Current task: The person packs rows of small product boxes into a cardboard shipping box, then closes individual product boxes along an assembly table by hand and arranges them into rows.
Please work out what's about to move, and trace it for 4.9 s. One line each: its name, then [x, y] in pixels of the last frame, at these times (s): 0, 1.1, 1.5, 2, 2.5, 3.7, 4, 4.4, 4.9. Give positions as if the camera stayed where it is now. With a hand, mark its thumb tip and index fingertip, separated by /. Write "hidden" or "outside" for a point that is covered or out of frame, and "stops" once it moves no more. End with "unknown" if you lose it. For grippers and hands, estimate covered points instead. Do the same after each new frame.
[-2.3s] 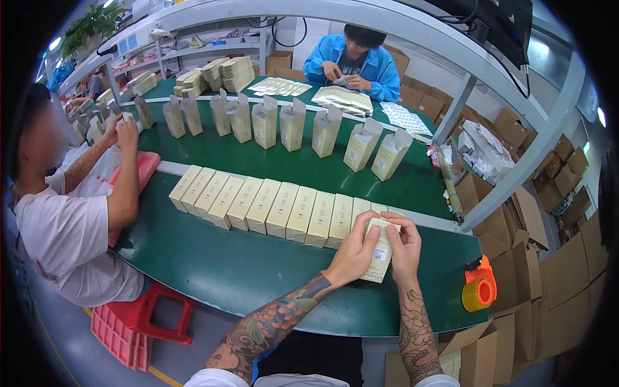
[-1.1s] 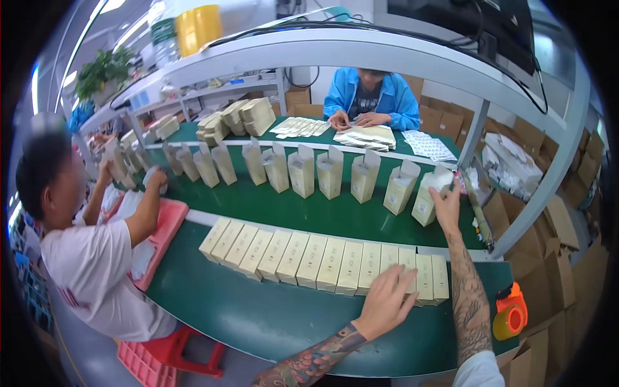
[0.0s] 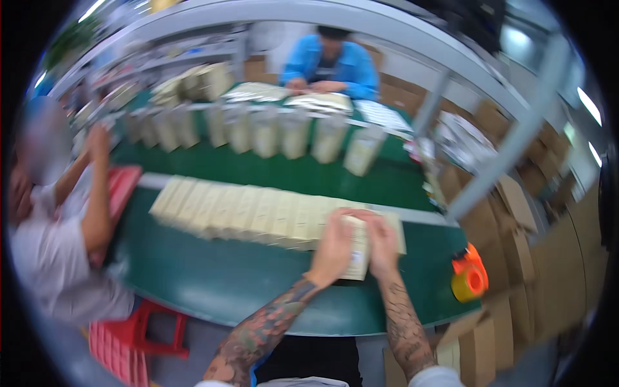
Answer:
cream product box: [355, 248] [393, 238] stops
cream product box: [363, 151] [369, 165] [342, 219] [344, 246] [360, 245] [402, 243] [411, 243] stops
cream product box: [329, 140] [329, 140] [329, 140] [329, 140] [329, 140] [355, 172] [347, 238] [345, 248] [412, 227]
left hand: [346, 224]/[344, 212] [345, 242]/[342, 224] [343, 220]/[324, 192] [343, 227]/[329, 204] [348, 235]/[340, 216] [334, 221]/[312, 199] [348, 230]/[338, 208] [346, 234]/[332, 210] [354, 238]/[346, 213]
right hand: [363, 224]/[359, 217] [368, 160]/[389, 148] [353, 202]/[366, 178] [354, 218]/[350, 213] [367, 224]/[367, 218] [371, 163]/[380, 148] [356, 217]/[351, 212] [355, 218]/[352, 212] [423, 210]/[427, 200]

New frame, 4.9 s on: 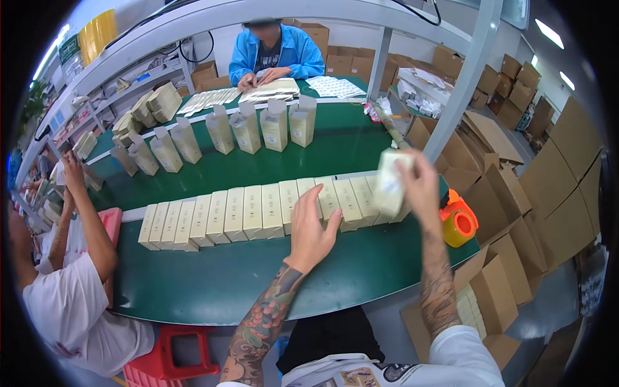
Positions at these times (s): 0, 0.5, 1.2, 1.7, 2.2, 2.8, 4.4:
cream product box: [347, 203] [347, 203] [347, 203] [347, 203] [374, 201] [369, 205] [464, 334]
cream product box: [364, 200] [364, 200] [364, 200] [364, 200] [388, 199] [387, 203] [466, 340]
cream product box: [378, 205] [378, 205] [378, 205] [378, 205] [403, 202] [405, 206] [473, 345]
cream product box: [391, 184] [403, 194] [407, 193] [409, 192] [412, 195] [413, 196] [462, 351]
row of cream product boxes: [280, 208] [280, 208] [298, 207] [305, 205] [310, 203] [298, 209] [449, 314]
left hand: [336, 209]/[323, 187] [365, 218]/[360, 197] [301, 227]/[294, 195] [309, 208]/[296, 181] [293, 208]/[259, 188] [263, 215]/[238, 205] [433, 293]/[429, 301]
right hand: [398, 164]/[400, 155] [392, 183]/[400, 172] unknown

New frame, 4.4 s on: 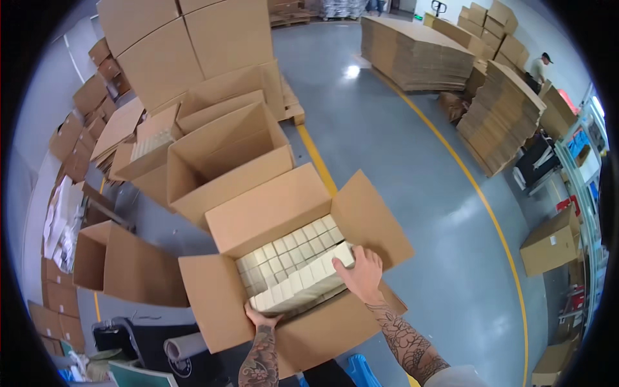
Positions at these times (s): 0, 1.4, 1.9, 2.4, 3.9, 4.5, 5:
row of cream product boxes: [281, 293] [307, 283] hidden hidden hidden hidden hidden
left hand: [257, 296]/[270, 289] outside unknown
right hand: [349, 259]/[367, 249] [318, 257]/[318, 245] outside [95, 373]/[86, 364] unknown

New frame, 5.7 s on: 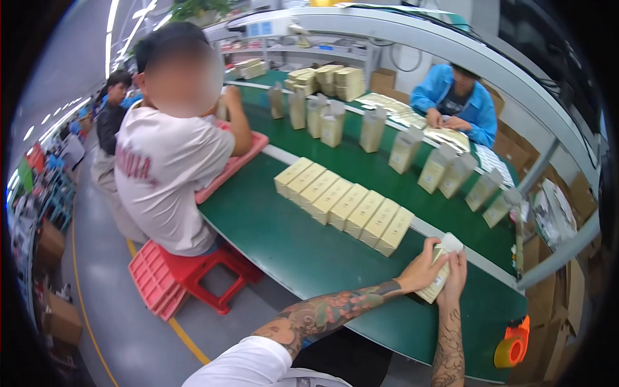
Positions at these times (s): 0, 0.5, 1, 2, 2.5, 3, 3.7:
cream product box: [438, 271] [431, 272] [436, 253] [393, 228] [400, 227] [384, 225] [384, 225]
cream product box: [501, 208] [501, 208] [501, 208] [501, 202] [493, 227] [432, 266] [431, 270]
left hand: [442, 255]/[436, 242] [443, 255]/[439, 237] [430, 269]/[439, 247] [392, 253]/[405, 238] [409, 249]/[415, 225] [442, 262]/[442, 239] [440, 254]/[437, 237]
right hand: [453, 254]/[451, 248] [455, 252]/[448, 251] [458, 240]/[462, 235] [496, 211]/[509, 210] [496, 229]/[512, 225] [452, 254]/[454, 241] [457, 252]/[452, 249]

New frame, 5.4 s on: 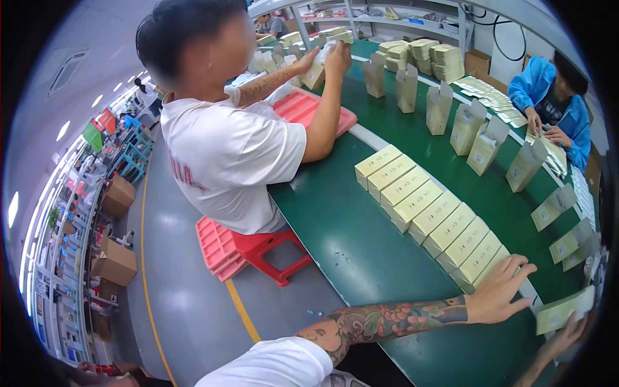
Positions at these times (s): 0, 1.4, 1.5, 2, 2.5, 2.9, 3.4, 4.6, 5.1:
cream product box: [565, 311] [500, 341] [499, 345] [497, 335] [500, 344] [513, 325] [505, 301] [516, 297] [516, 297]
cream product box: [579, 253] [579, 253] [579, 253] [579, 253] [579, 253] [579, 253] [586, 272] [495, 336] [498, 336]
left hand: [521, 305]/[530, 270] [517, 328]/[524, 302] [515, 331]/[523, 305] [503, 308]/[506, 296] [501, 312]/[512, 289] [501, 317]/[516, 293] [471, 334]/[498, 310] [505, 317]/[517, 281] [501, 316]/[513, 283]
right hand: [570, 319]/[578, 310] [532, 325]/[533, 316] [531, 326]/[532, 317] [511, 314]/[513, 305] [505, 320]/[512, 308] [524, 297]/[528, 293] unknown

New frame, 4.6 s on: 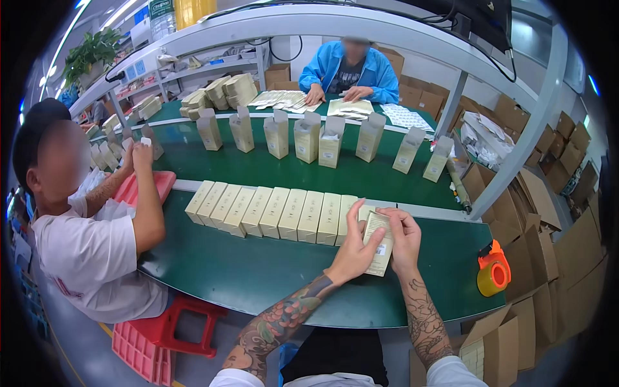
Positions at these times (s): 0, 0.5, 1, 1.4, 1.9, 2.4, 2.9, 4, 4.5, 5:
cream product box: [377, 244] [378, 243] [377, 223] [375, 206] stops
cream product box: [437, 160] [437, 160] [440, 157] [439, 173] [365, 234] [363, 248] [390, 229] [369, 210] stops
cream product box: [408, 151] [408, 151] [408, 151] [408, 151] [408, 151] [408, 151] [408, 151] [389, 202] [357, 240] [350, 249]
left hand: [381, 231]/[369, 204] [377, 233]/[367, 208] [368, 259]/[379, 236] [368, 250]/[374, 229] [372, 241]/[355, 212] [368, 238]/[354, 214] [357, 238]/[347, 218] [357, 246]/[346, 218] [356, 239]/[347, 212] [349, 236]/[337, 212]
right hand: [390, 215]/[385, 212] [389, 217]/[386, 210] [426, 177]/[435, 171] [442, 172]/[461, 167] [374, 225]/[373, 209] [381, 221]/[375, 218] [398, 210]/[399, 208] [400, 196]/[407, 173] [366, 219]/[359, 221] [361, 224]/[359, 218]

